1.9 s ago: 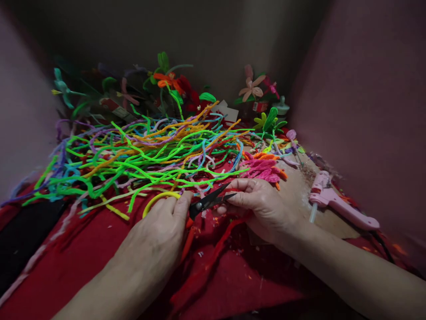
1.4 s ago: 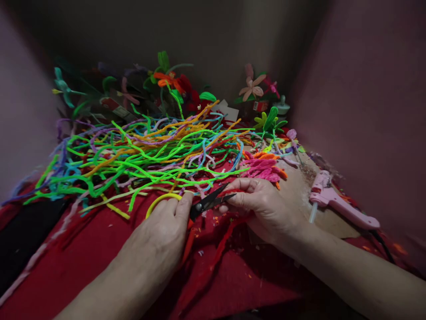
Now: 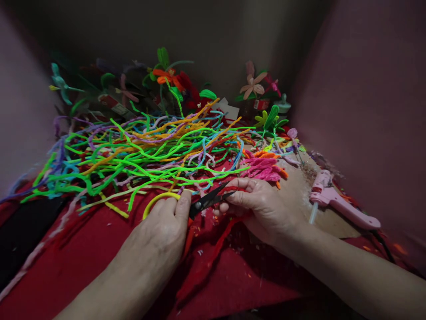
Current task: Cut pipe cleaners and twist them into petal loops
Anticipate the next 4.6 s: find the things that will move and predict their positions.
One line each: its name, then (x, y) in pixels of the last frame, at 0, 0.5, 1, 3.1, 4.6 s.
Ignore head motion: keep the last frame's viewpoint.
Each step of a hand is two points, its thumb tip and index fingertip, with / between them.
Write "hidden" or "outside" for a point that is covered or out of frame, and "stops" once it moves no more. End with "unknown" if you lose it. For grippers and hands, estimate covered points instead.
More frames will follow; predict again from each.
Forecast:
scissors with red and yellow handles: (195, 208) (195, 209) (196, 208) (109, 167) (202, 200)
red pipe cleaner: (230, 226) (229, 225) (227, 223) (246, 206) (226, 195)
left hand: (178, 217)/(191, 202) (174, 221)/(192, 198) (176, 221)/(191, 207) (149, 167)/(143, 157) (227, 230)/(221, 192)
right hand: (224, 198)/(223, 194) (224, 198)/(224, 195) (224, 194)/(226, 189) (227, 196)/(223, 210) (212, 209)/(216, 212)

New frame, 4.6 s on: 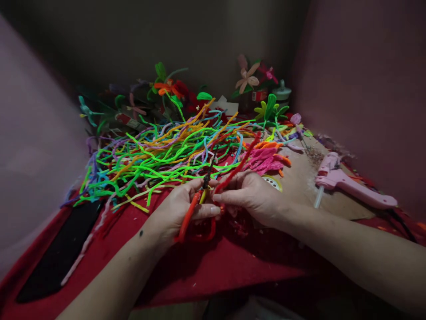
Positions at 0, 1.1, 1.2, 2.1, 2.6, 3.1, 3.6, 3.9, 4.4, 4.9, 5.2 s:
scissors with red and yellow handles: (203, 191) (174, 180) (163, 178) (198, 193) (198, 193) (199, 193) (199, 193) (198, 195) (193, 193) (198, 194) (198, 195)
red pipe cleaner: (223, 185) (227, 176) (225, 171) (226, 168) (226, 169) (226, 170) (223, 169) (223, 166) (224, 166) stops
left hand: (225, 215)/(221, 184) (197, 182)/(185, 168) (184, 181)/(170, 165) (192, 201)/(191, 180) (193, 203)/(192, 180) (192, 202)/(191, 179) (192, 203)/(191, 182) (188, 203)/(190, 183) (187, 200)/(187, 174) (185, 202)/(191, 177) (185, 203)/(190, 179)
right hand: (210, 198)/(216, 201) (227, 178)/(227, 177) (232, 170)/(231, 170) (233, 168)/(231, 165) (231, 169)/(232, 164) (230, 171)/(230, 166) (231, 171)/(232, 166) (230, 171)/(232, 167) (230, 170)/(230, 169) (229, 172)/(226, 172) (229, 173)/(225, 172)

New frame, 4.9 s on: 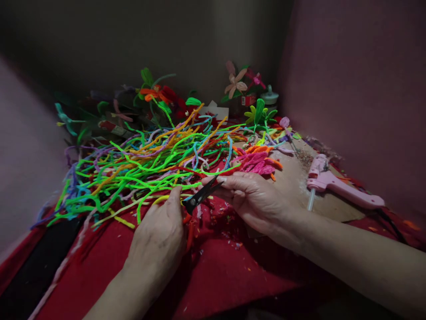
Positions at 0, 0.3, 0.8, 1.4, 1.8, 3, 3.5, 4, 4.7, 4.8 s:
scissors with red and yellow handles: (188, 205) (188, 206) (162, 205) (176, 212) (166, 205) (179, 194) (172, 191) (168, 193) (164, 202) (171, 203)
red pipe cleaner: (214, 175) (215, 175) (212, 191) (221, 177) (220, 180) (202, 207) (193, 202) (191, 205) (203, 198) (200, 199)
left hand: (175, 214)/(181, 187) (175, 216)/(180, 189) (179, 206)/(164, 178) (199, 216)/(194, 199) (192, 217)/(188, 200) (199, 211)/(189, 234) (190, 207)/(181, 230) (188, 212)/(191, 213) (183, 204)/(180, 190) (179, 211)/(180, 191)
right hand: (219, 182)/(215, 182) (219, 184)/(214, 183) (216, 188)/(215, 194) (220, 168)/(215, 173) (222, 166)/(226, 169) (220, 189)/(221, 197) (216, 187)/(214, 192) (215, 196)/(213, 194) (213, 183)/(211, 190) (214, 177)/(214, 183)

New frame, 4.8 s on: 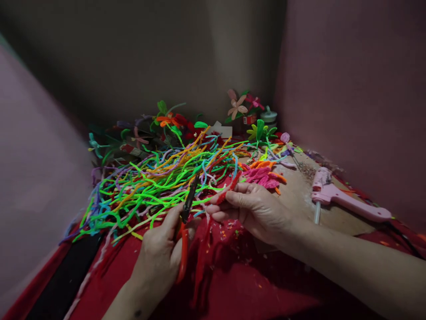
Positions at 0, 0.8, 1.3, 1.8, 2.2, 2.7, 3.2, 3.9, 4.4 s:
scissors with red and yellow handles: (184, 218) (199, 223) (192, 216) (186, 205) (189, 208) (194, 215) stops
red pipe cleaner: (212, 213) (216, 206) (215, 218) (227, 210) (233, 211) (210, 193) (207, 190) (216, 187) (206, 199)
left hand: (192, 225)/(192, 206) (192, 233)/(197, 210) (197, 225)/(195, 205) (179, 217)/(183, 206) (206, 217)/(206, 187) (171, 186)/(182, 186) (148, 190)/(144, 188) (164, 188)/(175, 180) (151, 183)/(159, 178)
right hand: (223, 194)/(223, 199) (225, 194)/(223, 196) (227, 199)/(228, 198) (234, 180)/(237, 183) (233, 178)/(234, 180) (245, 161)/(251, 163) (237, 167)/(234, 170) (241, 161)/(236, 161) (233, 204)/(226, 182)

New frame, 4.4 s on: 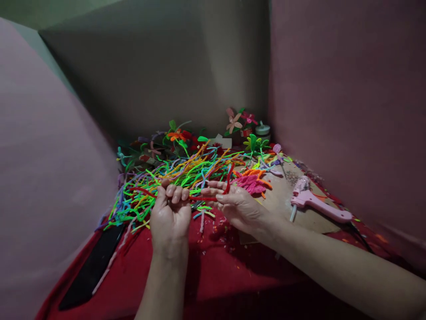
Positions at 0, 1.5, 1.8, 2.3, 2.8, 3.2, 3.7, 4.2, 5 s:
red pipe cleaner: (198, 198) (214, 188) (210, 197) (201, 193) (193, 200) (191, 204) (203, 192) stops
left hand: (162, 186)/(167, 183) (196, 176)/(208, 176) (211, 186)/(214, 186) (195, 179)/(198, 179) (186, 176)/(192, 184) (185, 175)/(191, 184) (207, 193)/(207, 190) (208, 195)/(207, 195) (210, 192)/(210, 190)
right hand: (215, 202)/(213, 186) (209, 210)/(211, 211) (207, 218)/(208, 216) (206, 204)/(214, 206) (203, 219)/(214, 215) (203, 223)/(205, 215) (209, 212)/(214, 204) (212, 210)/(211, 203) (208, 208)/(214, 206)

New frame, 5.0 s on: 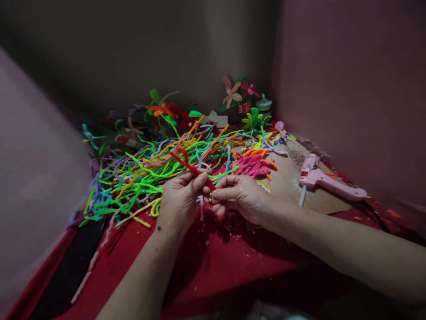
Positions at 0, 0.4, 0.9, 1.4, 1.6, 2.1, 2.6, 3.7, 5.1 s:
red pipe cleaner: (200, 176) (203, 177) (205, 177) (206, 177) (207, 177) (207, 177) (220, 187) (215, 180) (210, 192)
left hand: (211, 175)/(211, 173) (210, 175)/(211, 172) (215, 180)/(215, 177) (217, 180)/(216, 175) (220, 181)/(217, 178) (220, 185)/(218, 182) (214, 195)/(211, 201) (214, 191)/(210, 201) (209, 186)/(205, 196)
right hand: (210, 194)/(216, 191) (213, 191)/(215, 194) (215, 191)/(213, 192) (214, 192)/(215, 192) (215, 194)/(215, 194) (216, 188)/(219, 191) (215, 197)/(221, 202) (219, 194)/(219, 202) (214, 195)/(208, 199)

